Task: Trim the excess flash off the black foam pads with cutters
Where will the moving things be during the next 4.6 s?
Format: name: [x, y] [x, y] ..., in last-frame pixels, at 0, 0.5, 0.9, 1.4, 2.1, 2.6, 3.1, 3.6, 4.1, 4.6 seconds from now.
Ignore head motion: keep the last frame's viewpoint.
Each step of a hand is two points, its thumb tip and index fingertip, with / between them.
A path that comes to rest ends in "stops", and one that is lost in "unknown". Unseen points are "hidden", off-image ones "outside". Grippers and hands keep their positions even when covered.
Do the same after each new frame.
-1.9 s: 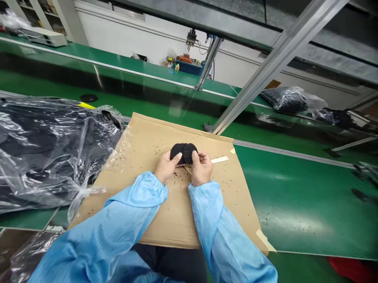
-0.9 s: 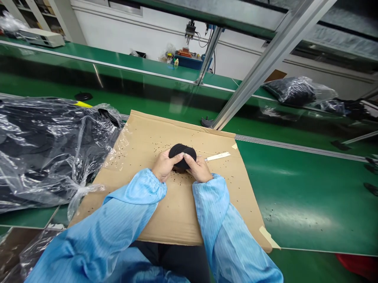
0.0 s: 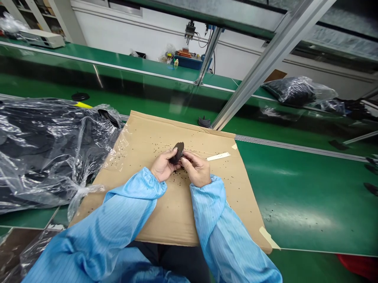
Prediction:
black oval pad: [177, 153] [170, 148] [169, 146] [174, 149] [150, 103] [137, 109] stops
black pad with stem: [204, 123] [204, 123] [204, 123] [204, 123] [204, 123] [217, 120] [247, 119] [174, 158] [159, 154] [160, 154]
cream-handled cutters: [184, 164] [183, 161] [183, 158] [199, 147] [202, 146] [206, 146] [211, 146] [194, 152] [177, 158] [178, 158]
left hand: [178, 149]/[179, 151] [172, 145]/[169, 141] [169, 144]/[170, 144] [178, 152]/[172, 147] [158, 110]/[156, 103] [197, 124]/[195, 123] [191, 115]/[183, 108] [161, 146]/[159, 143] [163, 147]/[163, 141] [163, 147]/[161, 141]
right hand: [182, 159]/[179, 152] [180, 160]/[186, 150] [181, 158]/[182, 152] [198, 149]/[194, 145] [198, 148]/[195, 145] [202, 147]/[198, 144] [207, 146]/[201, 144] [184, 151]/[188, 146] [171, 160]/[174, 152] [177, 159]/[174, 157]

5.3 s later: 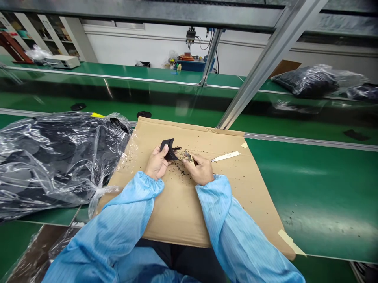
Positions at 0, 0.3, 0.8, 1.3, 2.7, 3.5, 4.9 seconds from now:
black pad with stem: [168, 149] [167, 150] [172, 150] [177, 149] [172, 158] [172, 156] hidden
cream-handled cutters: [189, 158] [190, 158] [188, 159] [189, 162] [179, 164] [179, 164] [195, 160]
left hand: [170, 144]/[167, 144] [172, 148]/[166, 143] [170, 146]/[168, 144] [177, 154]/[174, 146] [174, 150]/[175, 150] [173, 148]/[173, 148] unknown
right hand: [184, 160]/[183, 159] [185, 159]/[185, 158] [184, 160]/[183, 156] [183, 163]/[182, 158] [180, 166]/[178, 163] [181, 166]/[179, 164] [111, 168]/[105, 157]

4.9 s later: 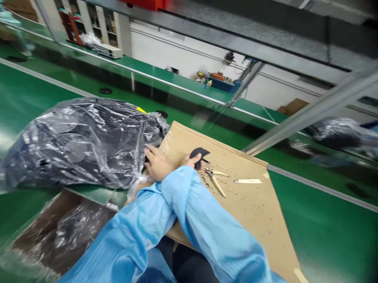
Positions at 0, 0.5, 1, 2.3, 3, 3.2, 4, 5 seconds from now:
black pad with stem: hidden [197, 156] [204, 156] [207, 170] [210, 164] [211, 165] [207, 169] [205, 163]
black round pad piece: hidden hidden [219, 166] [213, 175] hidden hidden hidden hidden

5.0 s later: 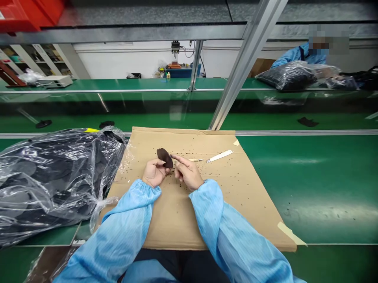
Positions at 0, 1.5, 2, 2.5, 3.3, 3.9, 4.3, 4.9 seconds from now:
black pad with stem: [165, 158] hidden hidden [161, 126] stops
cream-handled cutters: [193, 161] [193, 161] hidden hidden [181, 166] stops
left hand: [164, 162]/[165, 157] [165, 152]/[168, 153] unknown

